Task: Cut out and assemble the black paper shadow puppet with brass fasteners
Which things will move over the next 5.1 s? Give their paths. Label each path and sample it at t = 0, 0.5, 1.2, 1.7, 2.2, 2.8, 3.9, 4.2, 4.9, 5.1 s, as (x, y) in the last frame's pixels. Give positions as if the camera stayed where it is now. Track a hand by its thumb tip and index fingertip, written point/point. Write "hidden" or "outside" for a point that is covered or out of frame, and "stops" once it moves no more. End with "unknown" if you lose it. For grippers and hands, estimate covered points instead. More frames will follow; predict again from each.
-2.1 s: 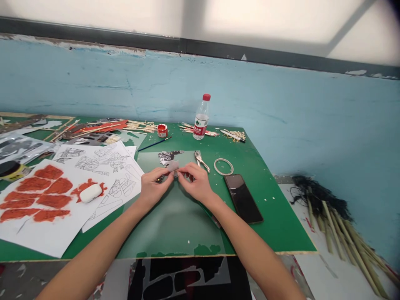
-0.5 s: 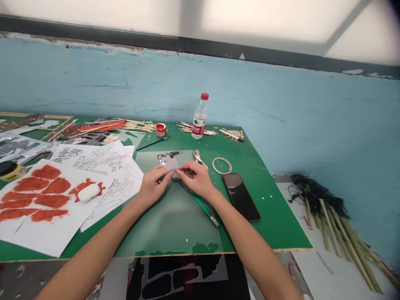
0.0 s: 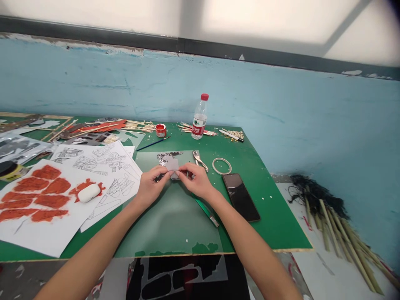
black paper shadow puppet with white back: (168, 165) (168, 164) (167, 163) (168, 163) (167, 170) (166, 171) (166, 174) (165, 175) (165, 181) (164, 179)
small black paper puppet leg piece: (189, 176) (190, 175) hidden hidden (176, 174) (174, 177) (187, 174) (190, 173) stops
left hand: (172, 172)/(171, 176) (170, 173)/(172, 174) (170, 177)/(176, 172) (170, 176)/(174, 174) (163, 190)/(175, 187) (172, 208)/(177, 194) (166, 218)/(171, 203) (162, 211)/(168, 199) (147, 211)/(158, 197) (144, 210)/(154, 193)
right hand: (177, 173)/(177, 174) (178, 171)/(176, 172) (179, 175)/(176, 175) (178, 176)/(175, 175) (184, 174)/(177, 171) (180, 179)/(175, 172) (169, 189)/(175, 186) (174, 187)/(166, 183) (174, 187)/(169, 181) (174, 186)/(170, 182)

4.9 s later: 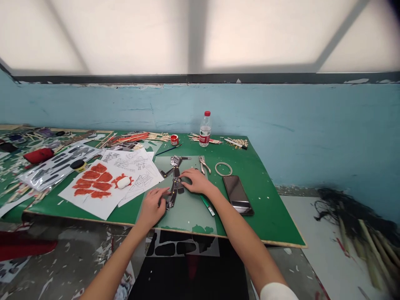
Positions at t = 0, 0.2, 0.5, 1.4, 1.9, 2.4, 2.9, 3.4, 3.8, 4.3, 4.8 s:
metal hole punch pliers: (204, 164) (204, 164) (204, 164) (204, 164) (202, 161) (202, 163) (202, 157) (208, 155) (195, 159) (192, 174) (190, 175)
left hand: (162, 197)/(170, 188) (159, 196)/(167, 185) (173, 200)/(177, 193) (153, 193)/(156, 192) unknown
right hand: (182, 183)/(179, 178) (183, 183)/(180, 179) (183, 182)/(180, 180) (190, 171)/(186, 170) (202, 166)/(203, 161) (201, 169)/(205, 165) (201, 164)/(202, 161) (201, 161)/(200, 157) (192, 160)/(192, 168) (197, 170)/(198, 183) (196, 172)/(198, 183)

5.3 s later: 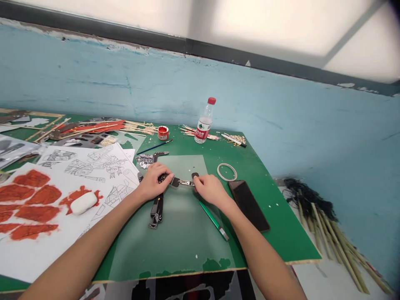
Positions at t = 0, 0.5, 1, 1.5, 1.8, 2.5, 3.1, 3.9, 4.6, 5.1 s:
black paper shadow puppet with white back: (160, 181) (161, 181) (160, 181) (160, 181) (160, 181) (160, 180) (157, 174) (154, 178) (148, 179) (145, 178)
metal hole punch pliers: (188, 182) (188, 183) (188, 183) (187, 182) (187, 183) (185, 179) (181, 177) (180, 180) (172, 181) (171, 179)
left hand: (173, 174)/(170, 179) (174, 174)/(172, 179) (175, 173)/(172, 179) (174, 173)/(172, 178) (174, 173)/(171, 178) (165, 164)/(166, 173) (210, 179)/(203, 176) (201, 176)/(201, 178) (192, 171)/(193, 171) (192, 170)/(190, 175)
right hand: (195, 178)/(199, 193) (195, 178)/(198, 192) (195, 177)/(196, 190) (194, 177)/(196, 189) (194, 176)/(196, 189) (195, 176)/(196, 185) (189, 179)/(189, 183) (189, 180)/(191, 183) (188, 178)/(184, 181) (184, 181)/(185, 182)

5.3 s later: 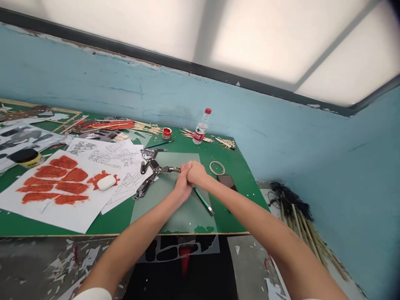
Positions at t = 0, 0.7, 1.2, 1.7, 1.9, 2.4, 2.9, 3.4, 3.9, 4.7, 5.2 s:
black paper shadow puppet with white back: (155, 167) (157, 165) (168, 161) (176, 163) (177, 164) (178, 168) (178, 168) (178, 168) (178, 167) (179, 164) (165, 156)
metal hole punch pliers: (175, 169) (182, 165) (186, 172) (189, 181) (187, 184) (185, 186) (186, 185) (186, 186) (185, 185) (184, 181) (166, 165)
left hand: (192, 162)/(190, 167) (173, 161)/(173, 171) (177, 169)/(168, 178) (178, 176)/(173, 185) (179, 177)/(172, 186) (180, 180)/(172, 188) (179, 179)/(172, 188) (180, 180)/(172, 187) (181, 180)/(172, 187) (176, 168)/(175, 183) (176, 166)/(179, 169)
right hand: (184, 171)/(184, 173) (190, 163)/(191, 171) (190, 168)/(195, 182) (193, 176)/(199, 189) (191, 178)/(199, 190) (189, 180)/(197, 192) (190, 181)/(199, 188) (190, 180)/(198, 191) (190, 180)/(198, 189) (190, 175)/(195, 189) (171, 170)/(171, 172)

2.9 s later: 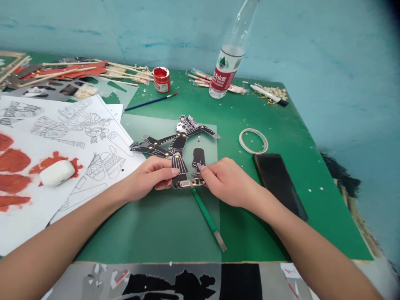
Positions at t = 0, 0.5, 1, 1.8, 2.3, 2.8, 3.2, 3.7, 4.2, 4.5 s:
black paper shadow puppet with white back: (177, 147) (177, 147) (177, 146) (175, 141) (150, 124) (149, 120) (156, 127) (157, 129) (158, 131) (171, 131)
metal hole punch pliers: (193, 182) (192, 182) (192, 182) (189, 173) (151, 144) (158, 139) (178, 160) (224, 138) (226, 140) (226, 140)
left hand: (180, 170)/(166, 186) (181, 171)/(166, 185) (182, 171)/(166, 185) (168, 151)/(171, 177) (170, 147)/(180, 150) (142, 127)/(171, 142) (165, 137)/(177, 140) (166, 138)/(181, 142) (167, 136)/(181, 153) (167, 154)/(170, 149)
right hand: (202, 169)/(220, 185) (201, 168)/(217, 189) (201, 168)/(218, 186) (202, 159)/(211, 183) (166, 149)/(168, 152) (170, 135)/(174, 148) (185, 149)/(197, 162) (231, 143)/(234, 139) (170, 161)/(164, 158) (184, 147)/(181, 148)

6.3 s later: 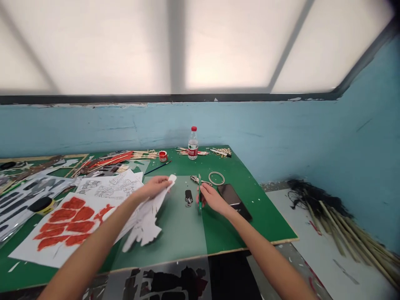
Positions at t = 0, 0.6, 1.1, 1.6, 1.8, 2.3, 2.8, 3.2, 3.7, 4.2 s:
black paper shadow puppet with white back: (149, 215) (150, 225) (147, 228) (144, 230) (144, 230) (143, 230) (144, 230) (147, 230) (148, 229) (150, 227)
green craft knife: (199, 197) (189, 191) (189, 196) (188, 204) (188, 204) (187, 204) (187, 201) (187, 200) (187, 197) (187, 196)
left hand: (176, 180)/(172, 184) (178, 195)/(179, 201) (178, 196)/(178, 205) (178, 203)/(173, 210) (178, 203)/(172, 209) (177, 204)/(171, 210) (178, 201)/(175, 208) (178, 197)/(177, 205) (178, 194)/(177, 203) (179, 193)/(178, 202)
right hand: (198, 185)/(198, 191) (190, 192)/(196, 201) (189, 196)/(195, 204) (188, 199)/(196, 206) (187, 199)/(195, 206) (186, 200)/(195, 205) (188, 198)/(196, 204) (189, 197)/(196, 203) (189, 196)/(195, 202) (190, 196)/(193, 201)

